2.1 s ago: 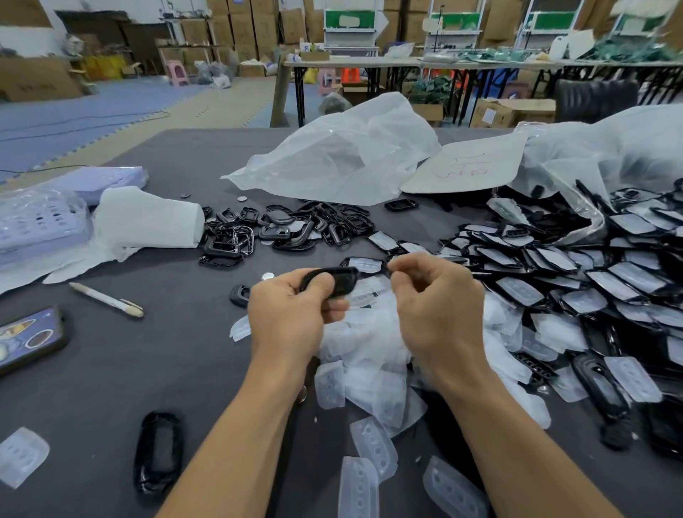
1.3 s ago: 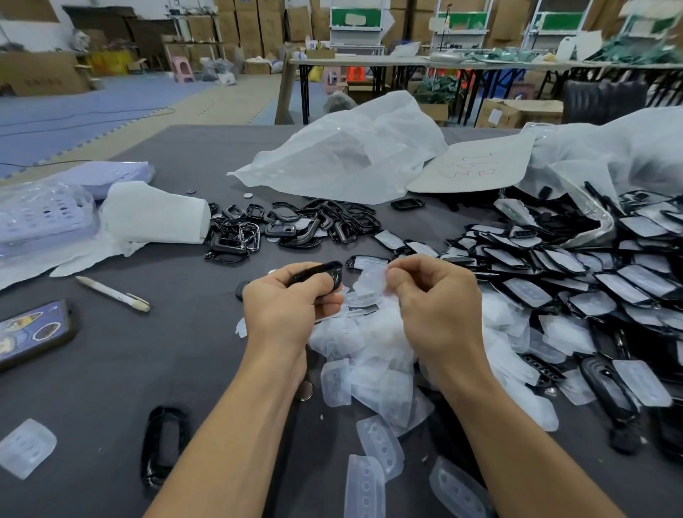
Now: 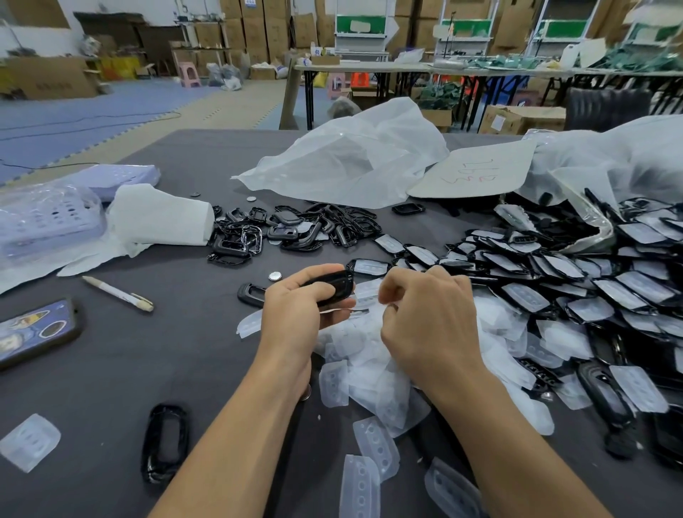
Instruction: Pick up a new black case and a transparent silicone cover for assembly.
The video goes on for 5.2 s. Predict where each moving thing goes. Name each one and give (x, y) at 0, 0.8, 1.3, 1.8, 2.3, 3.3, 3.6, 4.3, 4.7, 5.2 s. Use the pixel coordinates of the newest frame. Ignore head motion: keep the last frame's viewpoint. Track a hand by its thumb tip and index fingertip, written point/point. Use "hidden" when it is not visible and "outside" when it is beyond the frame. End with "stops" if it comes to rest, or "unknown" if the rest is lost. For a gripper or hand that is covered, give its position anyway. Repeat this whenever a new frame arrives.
black key fob case: (331, 287) (345, 289) (347, 293) (362, 284) (375, 284) (370, 296) (367, 302) (364, 299) (369, 288) (367, 293)
transparent silicone cover: (369, 293) (383, 282) (375, 280) (363, 285) (377, 280) (368, 293) (365, 299) (363, 298) (368, 287) (367, 292)
left hand: (325, 292)/(347, 272) (331, 276)/(358, 269) (342, 272)/(364, 270) (350, 269)/(375, 264) (369, 291)/(386, 266) (356, 287)/(360, 274) (354, 286)/(359, 282) (344, 291)/(352, 284) (343, 287)/(351, 278) (348, 290)/(356, 281)
right hand: (394, 304)/(377, 295) (382, 300)/(382, 289) (386, 281)/(375, 290) (374, 271)/(366, 296) (383, 261)/(376, 289) (368, 287)/(372, 288) (363, 294)/(364, 295) (365, 301)/(360, 294) (375, 291)/(372, 277) (382, 294)/(367, 280)

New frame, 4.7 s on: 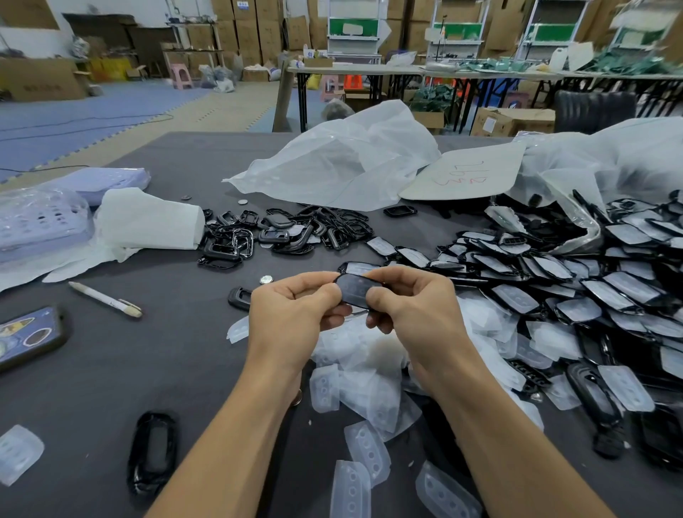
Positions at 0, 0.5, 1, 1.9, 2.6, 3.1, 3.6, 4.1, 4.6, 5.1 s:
left hand: (334, 291)/(342, 282) (339, 294)/(347, 284) (344, 291)/(360, 283) (346, 302)/(357, 297) (337, 308)/(356, 296) (339, 305)/(347, 300) (333, 308)/(354, 295) (335, 306)/(344, 299) (340, 293)/(352, 291) (341, 284)/(348, 275)
right hand: (367, 295)/(363, 281) (373, 298)/(358, 283) (370, 297)/(351, 290) (366, 287)/(359, 289) (366, 291)/(361, 282) (371, 300)/(353, 279) (371, 302)/(360, 281) (368, 306)/(354, 283) (377, 281)/(375, 276) (354, 293)/(359, 295)

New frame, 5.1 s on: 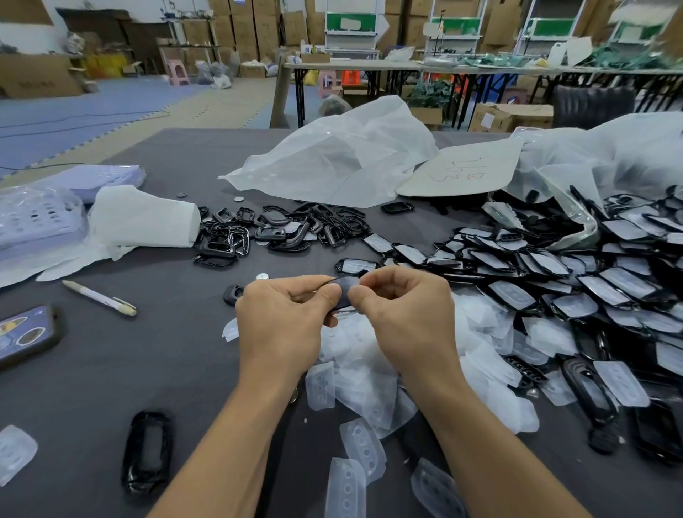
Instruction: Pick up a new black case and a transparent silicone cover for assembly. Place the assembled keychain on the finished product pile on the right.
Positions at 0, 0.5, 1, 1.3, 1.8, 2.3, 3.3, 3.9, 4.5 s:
black key fob case: (345, 292) (355, 296) (354, 296) (354, 294) (379, 297) (477, 236) hidden hidden hidden
transparent silicone cover: (345, 289) (353, 296) (353, 296) (353, 294) (377, 296) (476, 236) hidden hidden hidden
glossy black key fob case frame: hidden hidden hidden hidden hidden hidden (346, 237) (338, 236) (337, 313)
left hand: (337, 282)/(343, 272) (342, 290)/(349, 287) (341, 289)/(351, 281) (341, 290)/(350, 283) (346, 273)/(347, 289) (281, 294)/(271, 261) (336, 240)/(347, 224) (332, 238)/(328, 225) (334, 305)/(353, 289)
right hand: (350, 290)/(354, 292) (359, 290)/(367, 285) (362, 282)/(365, 285) (363, 296)/(362, 278) (383, 312)/(373, 282) (467, 252)/(460, 223) (531, 221)/(531, 233) (523, 202)/(508, 207) (369, 299)/(363, 282)

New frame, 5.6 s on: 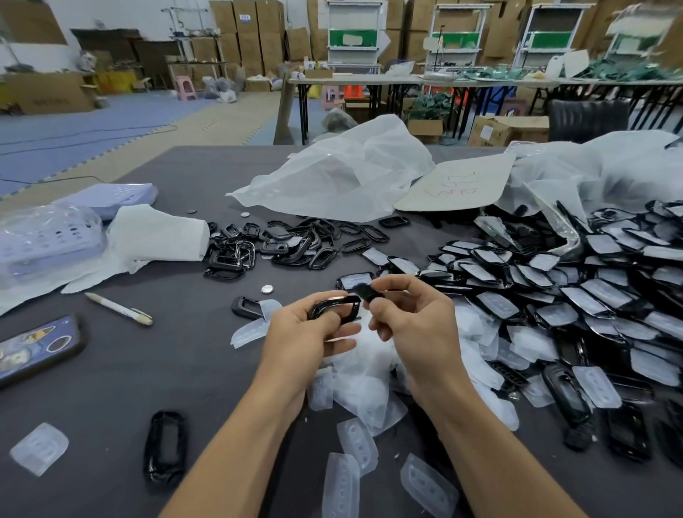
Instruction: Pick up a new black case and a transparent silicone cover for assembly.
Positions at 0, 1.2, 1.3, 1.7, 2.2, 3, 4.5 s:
glossy black key fob case frame: (334, 310) (345, 311) (350, 311) (369, 314) (352, 304) (359, 317) (351, 312)
small black key fob insert: (366, 293) (365, 288) (356, 293) (363, 289) (355, 300) (359, 316) (351, 312)
left hand: (333, 316)/(350, 297) (333, 315)/(336, 302) (340, 318)/(336, 292) (366, 320)/(366, 306) (364, 313)/(368, 289) (349, 306)/(366, 306) (337, 314)/(349, 305)
right hand: (373, 307)/(372, 289) (369, 294)/(377, 285) (357, 301)/(364, 293) (368, 295)/(373, 293) (366, 300)/(367, 288) (356, 318)/(367, 304) (358, 314)/(353, 305)

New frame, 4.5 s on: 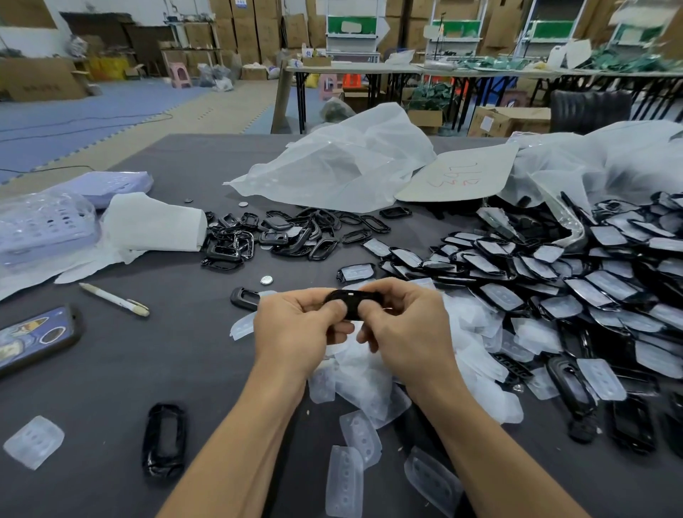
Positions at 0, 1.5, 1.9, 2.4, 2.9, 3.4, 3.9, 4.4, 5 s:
glossy black key fob case frame: (353, 303) (313, 290) (339, 302) (345, 311) (344, 308) (341, 310) (341, 309) (346, 310) (366, 310)
small black key fob insert: (353, 303) (314, 290) (340, 302) (346, 311) (345, 308) (342, 310) (342, 309) (348, 310) (366, 310)
transparent silicone cover: hidden hidden hidden (381, 307) (379, 302) (372, 303) (372, 294) (365, 295) (366, 308)
left hand: (339, 306)/(351, 296) (297, 289)/(302, 283) (326, 293)/(340, 289) (331, 303)/(344, 295) (329, 297)/(339, 289) (326, 306)/(332, 295) (325, 303)/(331, 292) (336, 307)/(337, 300) (339, 300)/(364, 297)
right hand: (360, 306)/(355, 297) (365, 301)/(365, 326) (373, 297)/(355, 305) (389, 286)/(373, 292) (374, 287)/(373, 279) (367, 293)/(361, 289) (372, 305)/(372, 282) (356, 298)/(367, 293) (355, 304)/(366, 309)

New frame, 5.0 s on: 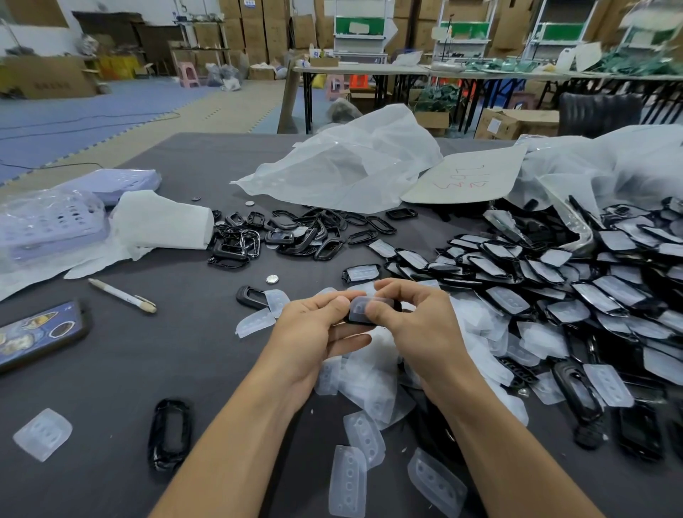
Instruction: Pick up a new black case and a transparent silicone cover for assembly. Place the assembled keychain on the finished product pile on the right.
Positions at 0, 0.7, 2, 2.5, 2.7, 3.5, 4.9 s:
left hand: (344, 300)/(368, 298) (348, 301)/(368, 299) (351, 315)/(363, 302) (351, 317)/(371, 312) (350, 317)/(365, 316) (350, 303)/(362, 296) (253, 304)/(245, 265)
right hand: (359, 304)/(370, 309) (365, 310)/(367, 310) (376, 295)/(384, 293) (383, 295)/(384, 291) (381, 298)/(382, 292) (386, 291)/(366, 291) (433, 310)/(416, 272)

